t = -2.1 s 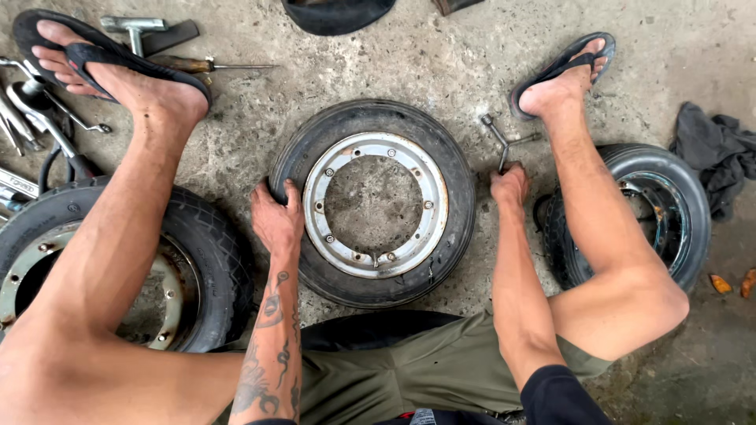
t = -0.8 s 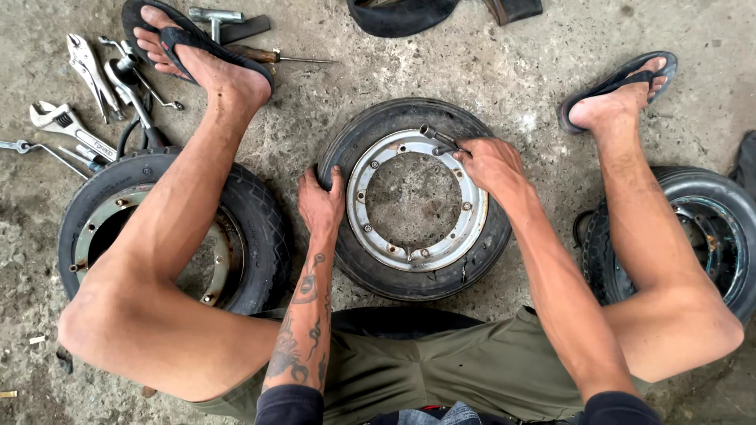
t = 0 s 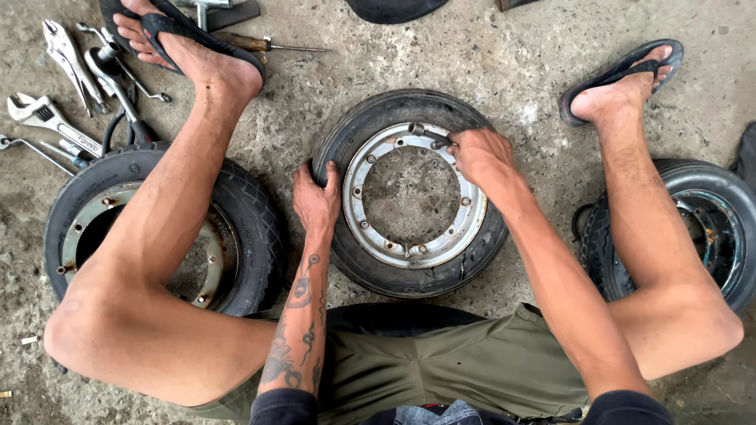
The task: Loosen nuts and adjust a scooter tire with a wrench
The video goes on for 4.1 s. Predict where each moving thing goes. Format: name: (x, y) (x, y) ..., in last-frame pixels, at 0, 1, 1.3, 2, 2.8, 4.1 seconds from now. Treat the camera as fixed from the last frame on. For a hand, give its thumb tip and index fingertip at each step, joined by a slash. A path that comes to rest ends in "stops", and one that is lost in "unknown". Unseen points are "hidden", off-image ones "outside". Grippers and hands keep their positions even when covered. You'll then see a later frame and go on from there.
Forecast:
Y-shaped socket wrench: (442, 141) (446, 167) (454, 170) (451, 131) (444, 126) (440, 124)
right hand: (455, 156)/(452, 153) (437, 168)/(439, 188) (460, 155)/(458, 176) (452, 154)/(461, 156) (434, 137)/(434, 159) (431, 139)/(442, 153)

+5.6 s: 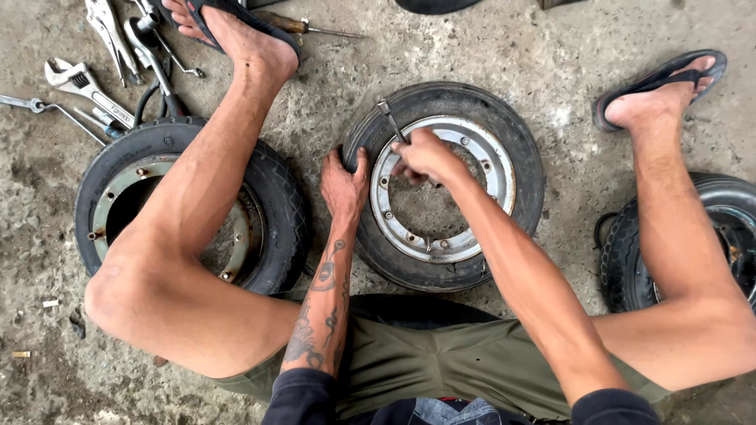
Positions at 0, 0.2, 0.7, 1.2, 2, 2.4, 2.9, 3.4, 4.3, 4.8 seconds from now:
Y-shaped socket wrench: (404, 144) (403, 155) (406, 222) (395, 213) (472, 246) (462, 248) (452, 264) (452, 250) (462, 248) (499, 217)
right hand: (392, 147)/(400, 156) (400, 169)/(406, 179) (416, 230)/(418, 235) (383, 206)/(383, 221) (458, 254)/(449, 276) (473, 263)/(470, 257) (463, 265)/(455, 266) (449, 259)/(454, 253) (452, 242)/(442, 246) (493, 232)/(496, 246)

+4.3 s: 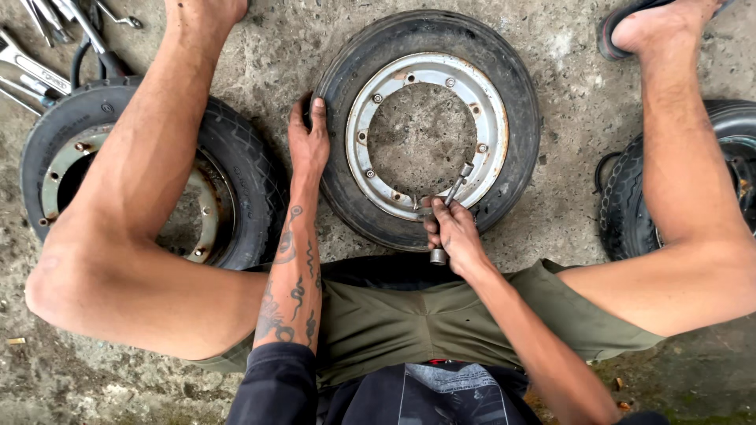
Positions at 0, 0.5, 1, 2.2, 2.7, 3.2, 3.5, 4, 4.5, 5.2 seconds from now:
Y-shaped socket wrench: (446, 205) (485, 168) (512, 147) (498, 148) (496, 162) (374, 175) (368, 190) (381, 176) (405, 179) (427, 158)
left hand: (316, 99)/(311, 92) (316, 101)/(310, 95) (318, 99)/(311, 93) (335, 100)/(314, 90) (332, 102)/(311, 92) (333, 103)/(314, 94) (331, 103)/(312, 92) (330, 101)/(312, 91) (326, 103)/(311, 93) (345, 112)/(311, 93)
right hand: (435, 199)/(425, 205) (479, 185)/(483, 200) (507, 162)/(504, 159) (496, 137)/(495, 150) (489, 164)/(488, 161) (391, 195)/(397, 195) (388, 195)/(392, 198) (382, 153)/(362, 177) (400, 185)/(409, 206) (425, 162)/(434, 169)

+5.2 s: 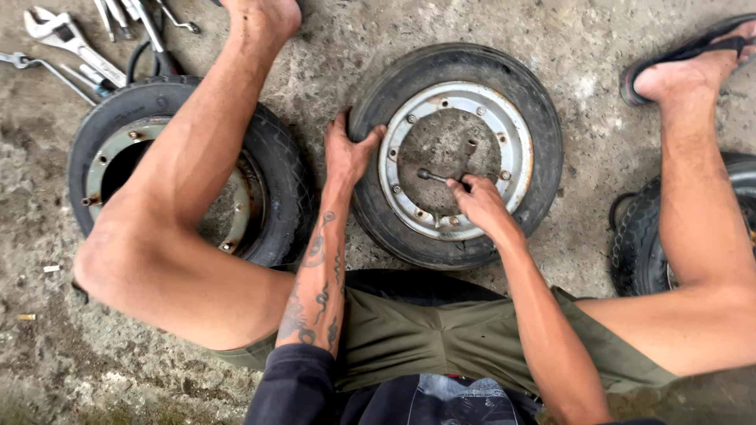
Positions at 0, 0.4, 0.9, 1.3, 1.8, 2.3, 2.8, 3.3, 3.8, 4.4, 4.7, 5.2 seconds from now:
scooter tire with silver rim: (455, 157) (455, 157) (455, 157) (455, 157) (460, 165) (536, 23) (463, 148) (457, 160) stops
Y-shaped socket wrench: (456, 179) (462, 181) (533, 157) (600, 126) (579, 128) stops
wide treaded tire with greenish rim: (189, 181) (189, 181) (189, 181) (189, 181) (189, 181) (189, 181) (189, 181) (189, 181) (184, 201) (146, 229) (139, 260) (113, 282)
dark Y-shaped socket wrench: hidden hidden hidden hidden hidden hidden hidden hidden hidden (288, 231) (288, 231) (277, 242)
left hand: (383, 129)/(351, 108) (389, 138)/(353, 125) (390, 135)/(360, 120) (387, 135)/(357, 121) (381, 128)/(356, 125) (408, 3)/outside (374, 111)/(348, 118) (326, 64)/(297, 33) (310, 140)/(252, 110) (246, 140)/(244, 139) (246, 176)/(240, 176) (233, 201)/(225, 200)
right hand: (454, 183)/(460, 190) (455, 188)/(463, 187) (533, 166)/(529, 163) (601, 133)/(593, 132) (558, 151)/(564, 175) (677, 41)/(666, 34) (554, 123)/(566, 139) (549, 127)/(562, 139) (554, 126)/(568, 139) (548, 132)/(560, 137) (418, 75)/(412, 58) (263, 222)/(250, 213)

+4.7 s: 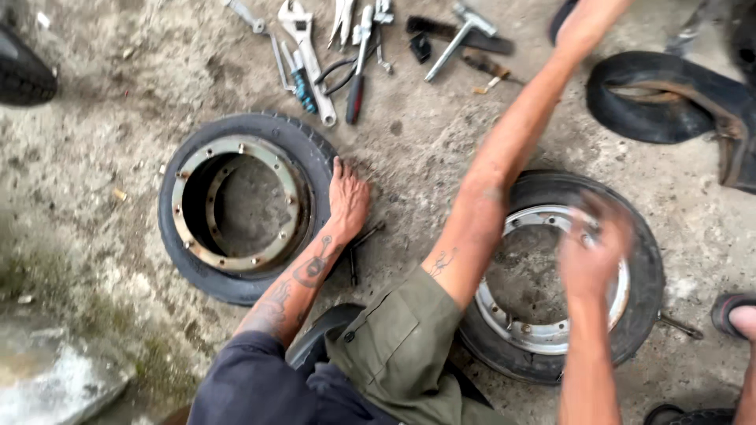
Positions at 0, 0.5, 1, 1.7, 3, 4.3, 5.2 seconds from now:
wide treaded tire with greenish rim: (250, 207) (222, 211) (202, 206) (234, 212) stops
dark Y-shaped socket wrench: (353, 247) (341, 251) (369, 230) (645, 294) (588, 266) (567, 248) (575, 251)
left hand: (364, 190)/(358, 186) (340, 202)/(333, 197) (325, 188)/(309, 200) (555, 204)/(537, 176) (599, 254)/(610, 239) (580, 232)/(553, 237) (637, 241)/(605, 243)
right hand: (578, 208)/(582, 194) (351, 232)/(344, 218) (392, 235)/(382, 230) (656, 321)/(660, 323) (619, 304)/(607, 301) (601, 273)/(615, 275) (569, 268)/(559, 272)

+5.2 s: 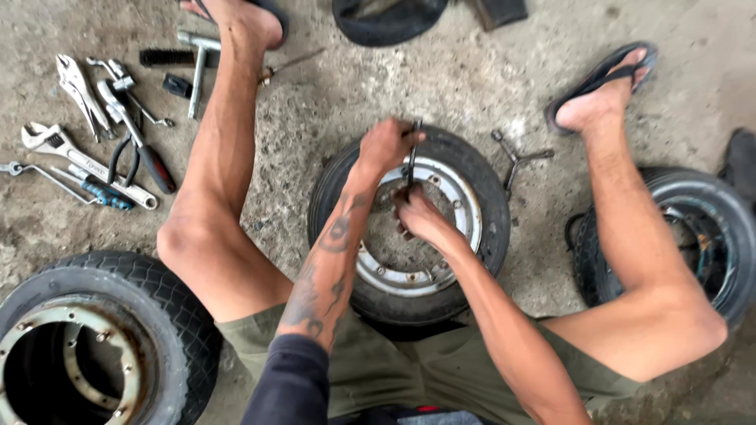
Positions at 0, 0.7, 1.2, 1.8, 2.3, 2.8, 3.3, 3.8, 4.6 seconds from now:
dark Y-shaped socket wrench: (410, 169) (406, 170) (411, 171) (475, 199) (474, 203) (468, 209) (466, 204) (463, 206) (476, 225)
left hand: (423, 134)/(407, 151) (409, 183)/(405, 180) (410, 186)/(406, 184) (458, 215)/(462, 209) (459, 216)/(463, 213) (454, 190)/(455, 203) (367, 163)/(333, 147) (357, 172)/(331, 160) (358, 170)/(332, 159)
right hand: (391, 191)/(395, 199) (414, 133)/(406, 136) (425, 142)/(417, 139) (504, 184)/(497, 181) (504, 185)/(496, 181) (494, 211)/(496, 212) (461, 208)/(480, 220) (464, 202)/(471, 200) (469, 224)/(468, 243)

